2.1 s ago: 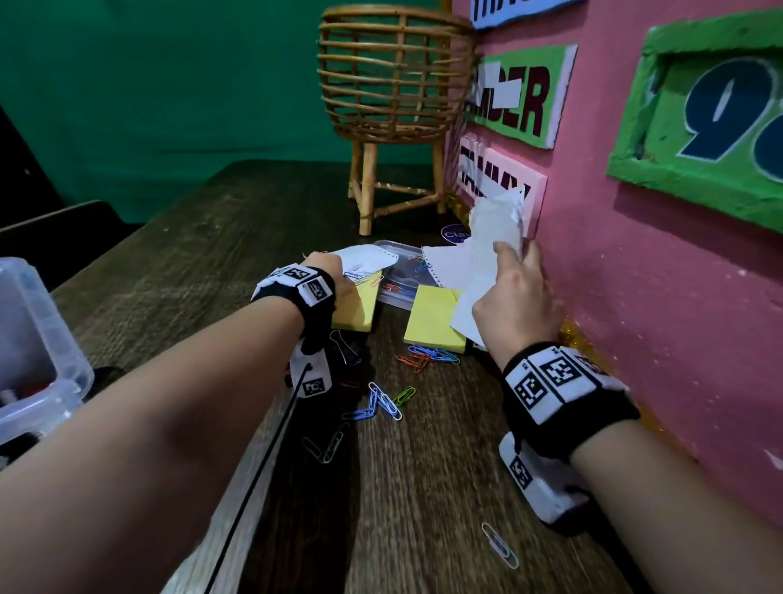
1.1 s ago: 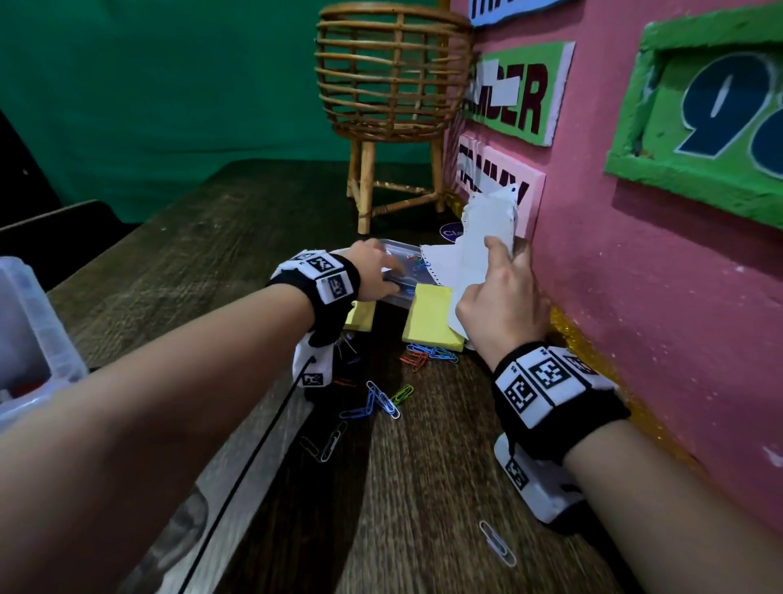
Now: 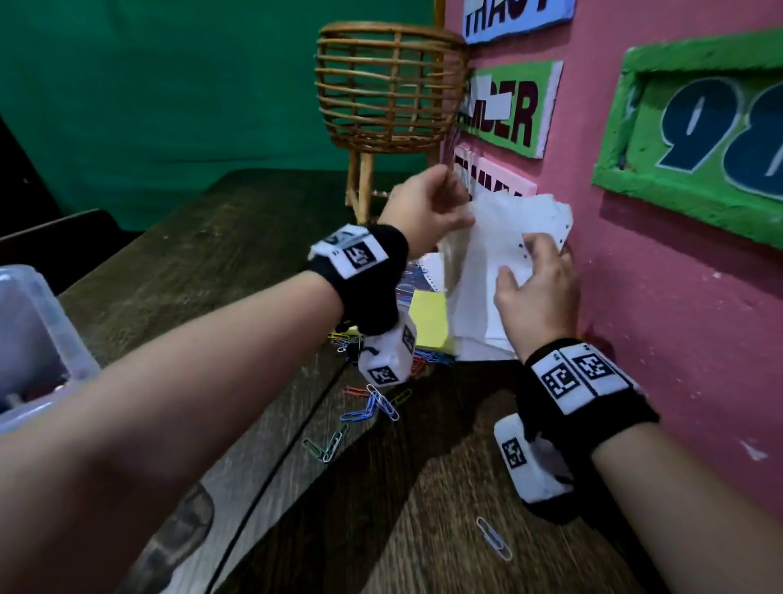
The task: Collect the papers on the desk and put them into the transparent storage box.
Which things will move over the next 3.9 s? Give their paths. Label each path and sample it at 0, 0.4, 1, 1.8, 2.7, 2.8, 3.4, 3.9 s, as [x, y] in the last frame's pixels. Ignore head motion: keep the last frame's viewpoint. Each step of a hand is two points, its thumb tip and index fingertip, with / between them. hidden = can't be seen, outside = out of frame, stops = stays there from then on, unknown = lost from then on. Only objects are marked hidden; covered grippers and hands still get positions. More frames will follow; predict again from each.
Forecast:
stack of white papers: [508, 263] [524, 251] [504, 243] [524, 260] [344, 380] [341, 380] [329, 386] [334, 378]
white perforated paper sheet: [432, 269] [432, 269] [469, 264] [446, 240] hidden hidden hidden hidden
left hand: [470, 219]/[462, 204] [443, 290]/[447, 284] [440, 307]/[430, 301] [386, 169]/[394, 161] [312, 247]/[275, 238] [309, 268]/[293, 277] [329, 271]/[314, 279] [342, 360]/[325, 319]
right hand: [505, 267]/[518, 238] [540, 282]/[552, 188] [522, 279]/[504, 250] [550, 281]/[589, 193] [353, 363]/[369, 302] [350, 369]/[362, 312] [340, 339]/[360, 284] [383, 360]/[394, 316]

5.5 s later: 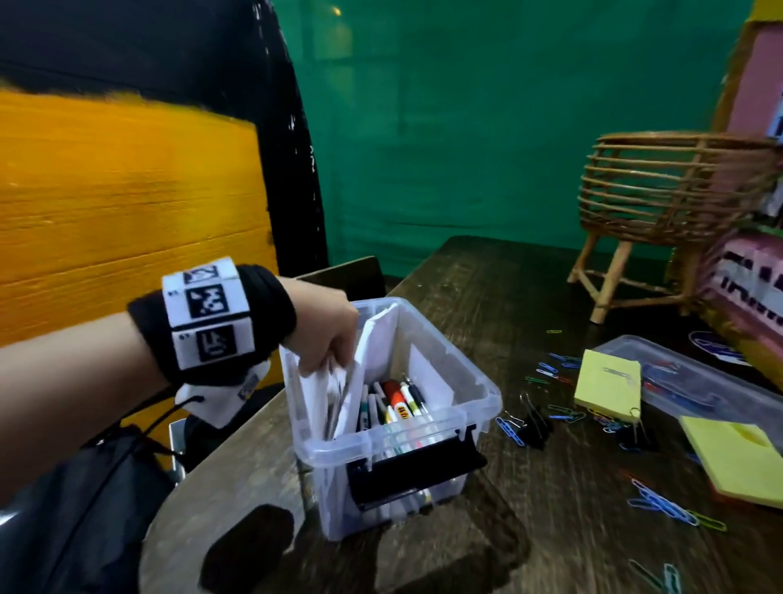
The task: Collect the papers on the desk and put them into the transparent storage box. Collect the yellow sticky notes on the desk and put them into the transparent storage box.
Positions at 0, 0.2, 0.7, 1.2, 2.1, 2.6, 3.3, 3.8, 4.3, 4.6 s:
yellow sticky note pad: [609, 383] [609, 383] [609, 383] [610, 381] [611, 377] [622, 351] [621, 369] [597, 338] [692, 338] [660, 330]
yellow sticky note pad with creased corner: [738, 459] [738, 459] [738, 459] [738, 459] [726, 452] [741, 440] [711, 398] [735, 377] [718, 398] [700, 400]

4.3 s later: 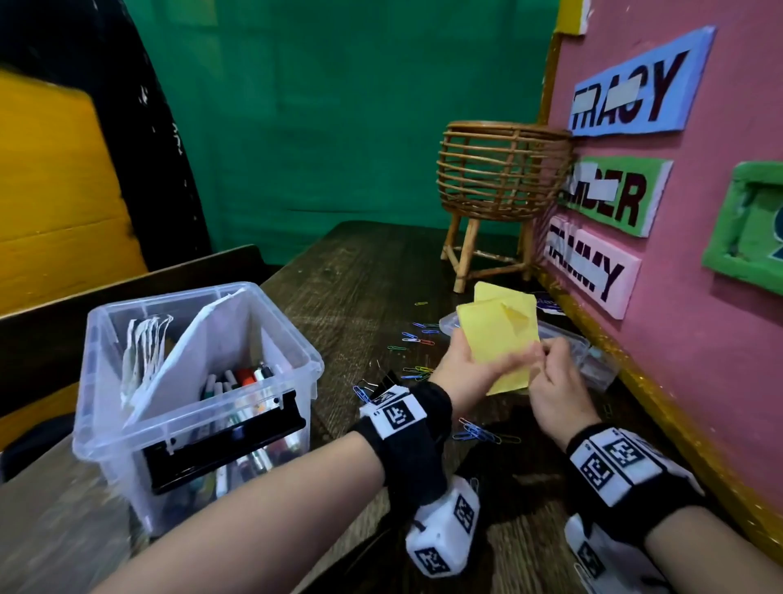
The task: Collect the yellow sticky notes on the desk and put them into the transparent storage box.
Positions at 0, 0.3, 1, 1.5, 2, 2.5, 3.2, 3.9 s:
yellow sticky note pad: [495, 294] [472, 291] hidden hidden hidden hidden hidden hidden
left hand: [545, 342]/[493, 328] [486, 400]/[453, 323] unknown
right hand: [531, 342]/[529, 350] [511, 345]/[513, 328] unknown

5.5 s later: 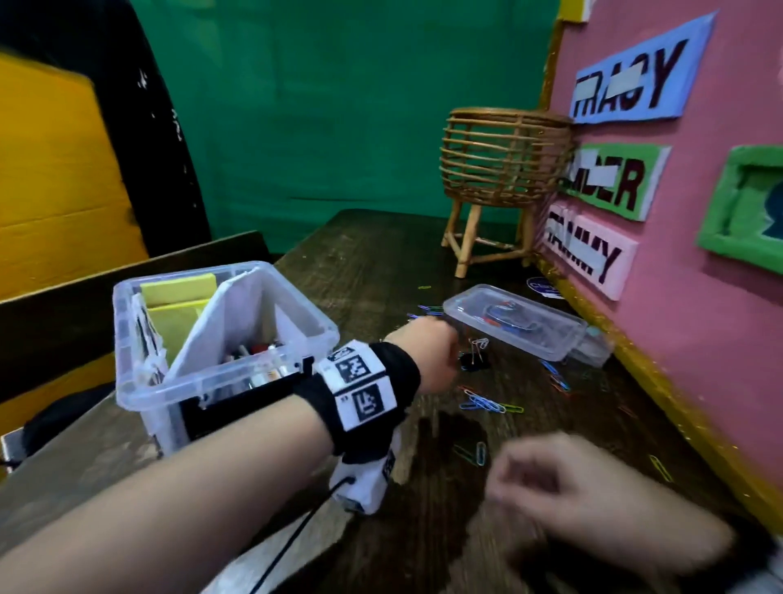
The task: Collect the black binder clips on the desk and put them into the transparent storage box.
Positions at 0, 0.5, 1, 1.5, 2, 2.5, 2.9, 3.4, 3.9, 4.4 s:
black binder clip: hidden hidden [478, 362] [478, 367] [480, 370] [482, 373] [484, 375] [472, 362] [479, 350] [485, 338]
black binder clip: [473, 359] [473, 359] [494, 373] [504, 379] [517, 359] [504, 360] [502, 382] [502, 367] [524, 359] hidden

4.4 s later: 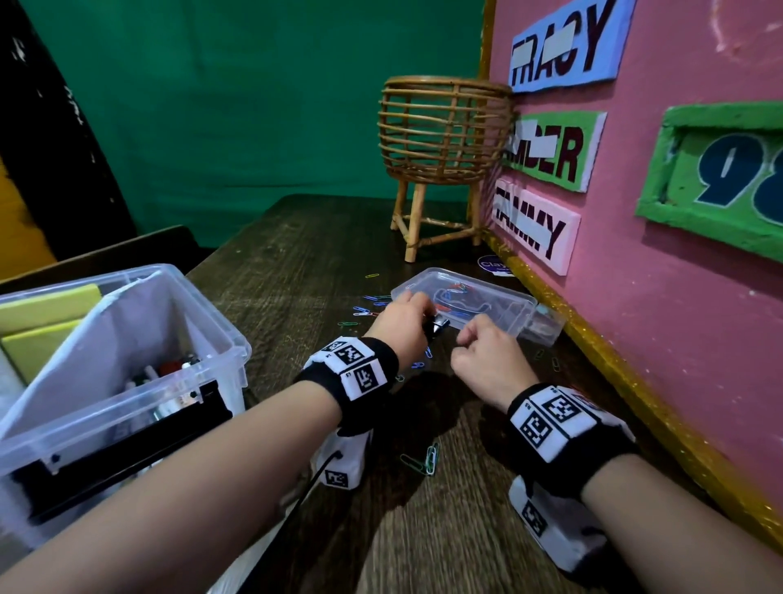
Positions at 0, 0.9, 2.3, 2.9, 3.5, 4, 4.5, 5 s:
black binder clip: [434, 326] [455, 333] [446, 350] [433, 359] [427, 350] [427, 357] [422, 367] [344, 350]
black binder clip: hidden hidden hidden [451, 355] [457, 406] [461, 411] [446, 394] [364, 360]
left hand: [426, 323]/[430, 308] [446, 342]/[463, 324] [437, 348]/[449, 330] [434, 368]/[440, 350] [434, 360]/[429, 353] [434, 371]/[428, 359] [422, 378]/[422, 348] [358, 315]/[353, 306]
right hand: [453, 351]/[458, 341] [456, 349]/[454, 354] [439, 370]/[460, 363] [440, 356]/[437, 348] [446, 366]/[439, 347] [440, 379]/[448, 383] [419, 364]/[435, 367] [345, 326]/[347, 318]

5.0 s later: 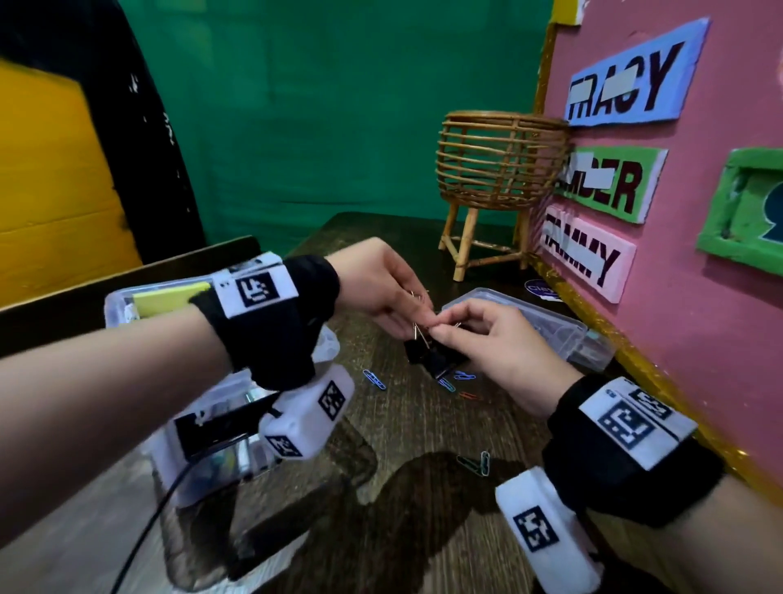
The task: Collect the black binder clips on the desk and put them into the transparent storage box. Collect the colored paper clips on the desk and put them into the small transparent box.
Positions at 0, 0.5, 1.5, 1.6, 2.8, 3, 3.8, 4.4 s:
bunch of colored paper clips: hidden [487, 380] [487, 380] [487, 380] [487, 380] [487, 380] [509, 393] [508, 393]

